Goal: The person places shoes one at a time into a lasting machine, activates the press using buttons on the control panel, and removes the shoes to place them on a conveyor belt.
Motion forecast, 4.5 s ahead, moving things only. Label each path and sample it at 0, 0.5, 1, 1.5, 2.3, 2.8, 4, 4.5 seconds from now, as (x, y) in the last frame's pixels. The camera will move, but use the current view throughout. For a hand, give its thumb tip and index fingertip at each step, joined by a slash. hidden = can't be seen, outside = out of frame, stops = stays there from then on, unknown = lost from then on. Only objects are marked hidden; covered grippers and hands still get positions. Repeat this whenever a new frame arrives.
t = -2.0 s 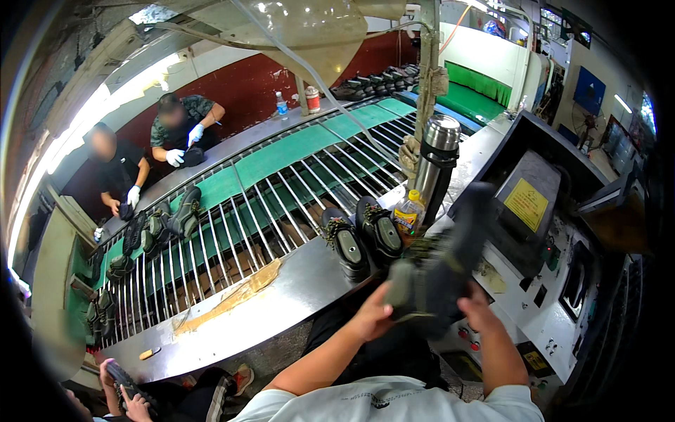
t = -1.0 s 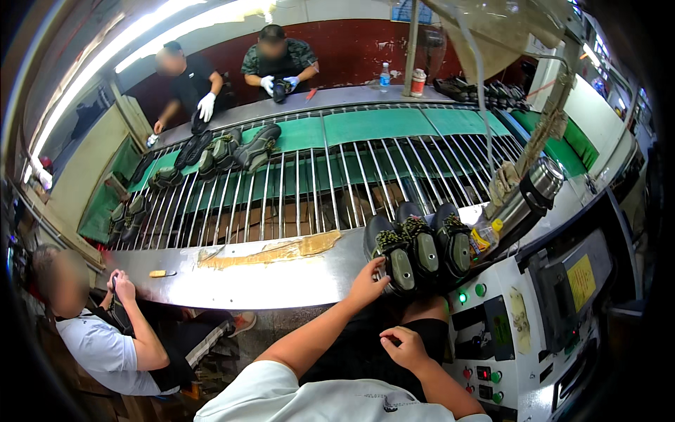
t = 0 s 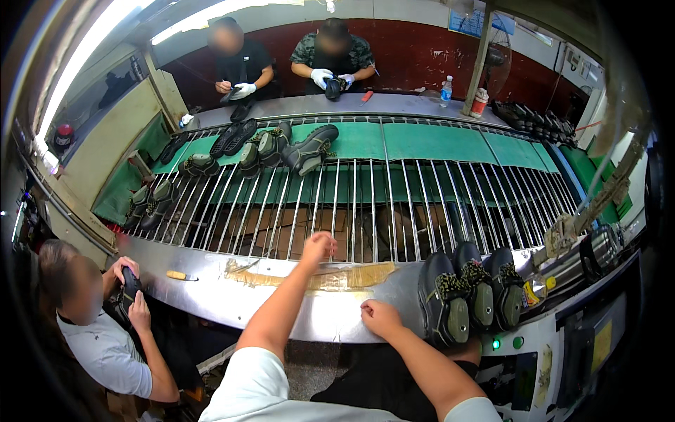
black shoe with yellow laces: (310, 149) (311, 148) (389, 173) stops
black shoe with yellow laces: (333, 89) (333, 89) (333, 89) (327, 155) (332, 314) (490, 381) hidden hidden
left hand: (327, 236)/(330, 235) (286, 159)/(285, 168) (315, 158)/(307, 160) (315, 157)/(310, 156) (291, 335)/(317, 329) (428, 399)/(430, 399) (423, 356)/(421, 358) outside
right hand: (365, 313)/(365, 309) (350, 316)/(356, 320) (350, 315)/(357, 319) (344, 323)/(351, 324) (359, 329)/(354, 318) (493, 417)/(483, 402) unknown

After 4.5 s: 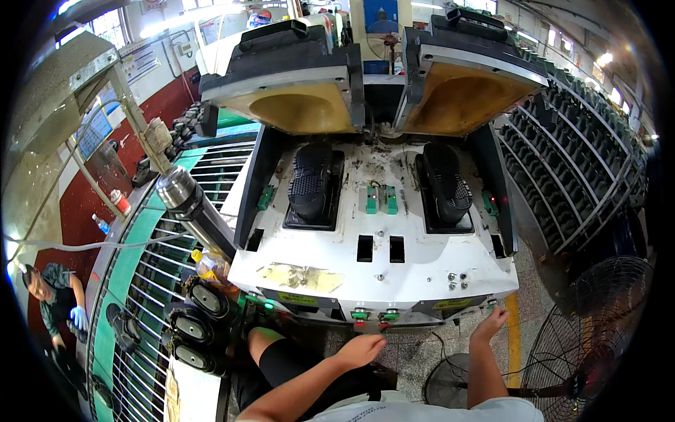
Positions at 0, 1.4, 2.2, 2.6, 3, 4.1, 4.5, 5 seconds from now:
black shoe with yellow laces: (311, 181) (311, 181) (316, 155) (320, 222) (175, 393) (177, 386) stops
left hand: (382, 342)/(381, 341) (216, 347)/(220, 345) (199, 393)/(203, 393) (206, 377)/(208, 374) (176, 413)/(175, 384) (192, 386)/(184, 386) (178, 401)/(176, 391) (124, 335)/(129, 337)
right hand: (498, 299)/(496, 306) (285, 300)/(283, 287) (307, 187)/(343, 164) (300, 252)/(331, 225) (207, 381)/(201, 365) (199, 365)/(186, 354) (200, 367)/(191, 363) (207, 374)/(204, 372)

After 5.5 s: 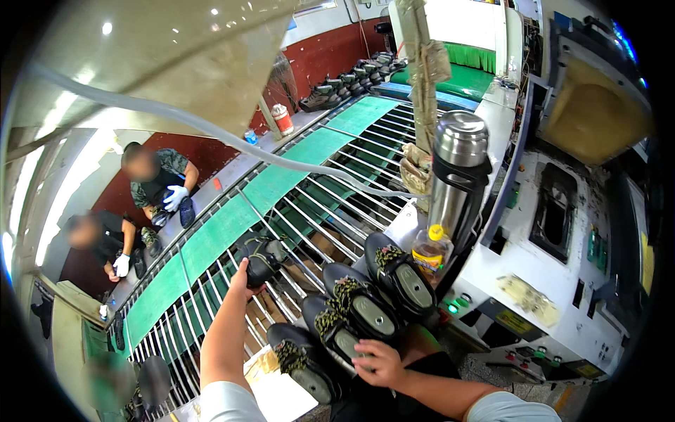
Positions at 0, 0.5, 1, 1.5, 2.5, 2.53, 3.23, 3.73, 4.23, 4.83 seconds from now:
black shoe with yellow laces: (259, 258) (325, 397) (510, 381) (587, 273) (561, 206) (561, 206) (561, 206) hidden hidden hidden
black shoe with yellow laces: hidden hidden hidden hidden (629, 266) (629, 266) (636, 249) (628, 305) outside (270, 390)
left hand: (247, 257)/(254, 262) outside/(300, 407) (449, 412)/(469, 403) (375, 358)/(379, 354) (467, 352)/(454, 331) (469, 343)/(455, 324) (467, 325)/(473, 312) (474, 382)/(486, 365) outside/(333, 395) (299, 388)/(271, 377)
right hand: (358, 364)/(357, 359) (366, 410)/(355, 386) (537, 382)/(497, 359) (591, 279)/(602, 255) (576, 229)/(583, 217) (578, 239)/(585, 222) unknown

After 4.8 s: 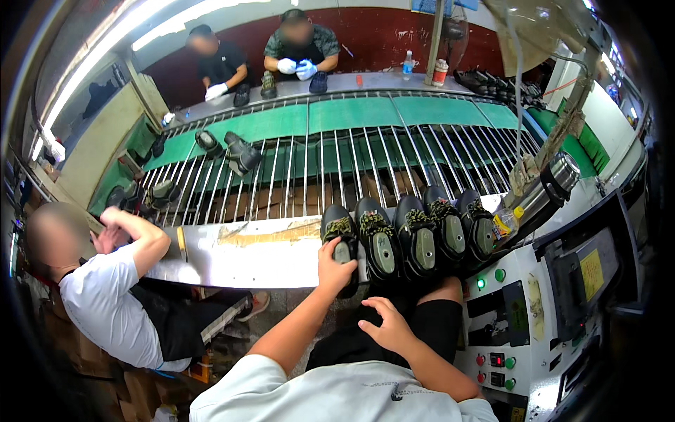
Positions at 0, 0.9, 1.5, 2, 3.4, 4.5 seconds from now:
black shoe with yellow laces: (340, 245) (338, 236) (337, 231) (339, 224) (341, 246) (338, 243)
left hand: (350, 262)/(336, 238) (358, 259)/(345, 239) (353, 245)/(341, 229) (355, 239)/(341, 219) (357, 270)/(347, 255) (348, 261)/(337, 243)
right hand: (362, 324)/(365, 304) (368, 287)/(373, 269) (373, 267)/(390, 241) (373, 267)/(389, 243) (372, 241)/(387, 217) (372, 246)/(383, 225)

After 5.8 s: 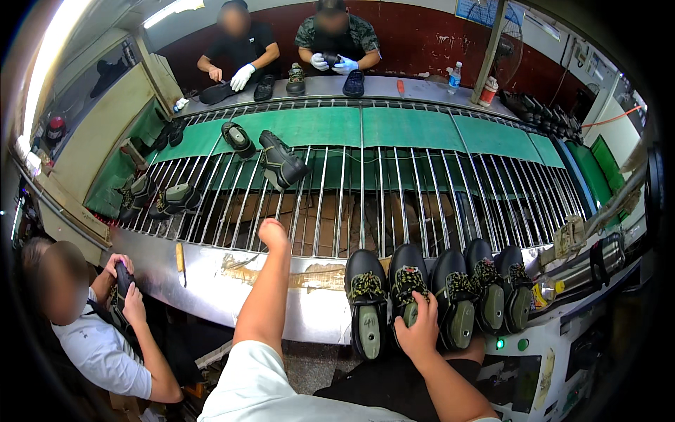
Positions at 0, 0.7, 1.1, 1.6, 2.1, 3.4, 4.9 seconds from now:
black shoe with yellow laces: (282, 161) (291, 155) (306, 156) (363, 380) outside hidden hidden
left hand: (273, 224)/(276, 221) (266, 167)/(272, 166) (283, 164)/(285, 164) (287, 360)/(292, 332) outside/(477, 421) outside (414, 363)/(412, 362)
right hand: (401, 319)/(417, 295) (399, 329)/(410, 305) (399, 326)/(410, 306) (380, 354)/(394, 323) outside/(513, 420) unknown

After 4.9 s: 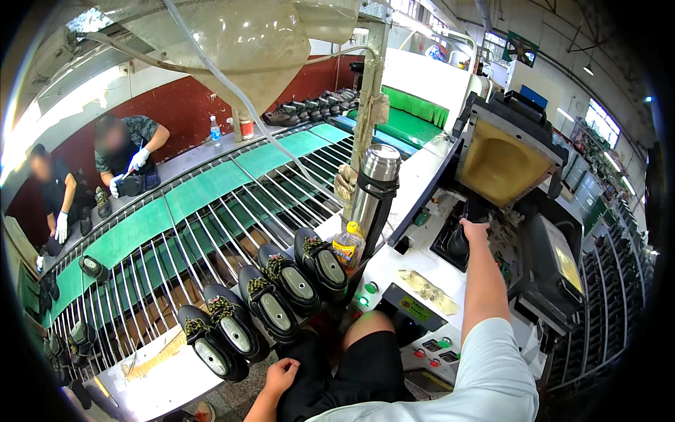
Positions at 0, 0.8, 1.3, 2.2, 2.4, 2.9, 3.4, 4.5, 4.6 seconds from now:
black shoe with yellow laces: (467, 225) (383, 326) (178, 383) (181, 352) (177, 350) (184, 356) (186, 356) stops
black shoe with yellow laces: hidden hidden hidden (110, 310) (110, 310) (110, 310) (110, 310) (121, 319) (123, 318)
left hand: (296, 365)/(296, 365) (336, 369)/(352, 340) (174, 416)/(172, 388) (185, 352)/(176, 348) (185, 351)/(179, 342) (176, 352)/(176, 347) (181, 357)/(168, 344) (139, 340)/(117, 327) (126, 340)/(112, 325)
right hand: (463, 221)/(490, 224) (396, 353)/(396, 325) (346, 374)/(340, 357) (403, 345)/(409, 330) (422, 309)/(424, 302) (472, 224)/(482, 226) (470, 230)/(476, 227) (265, 308)/(264, 288) (265, 311)/(264, 290)

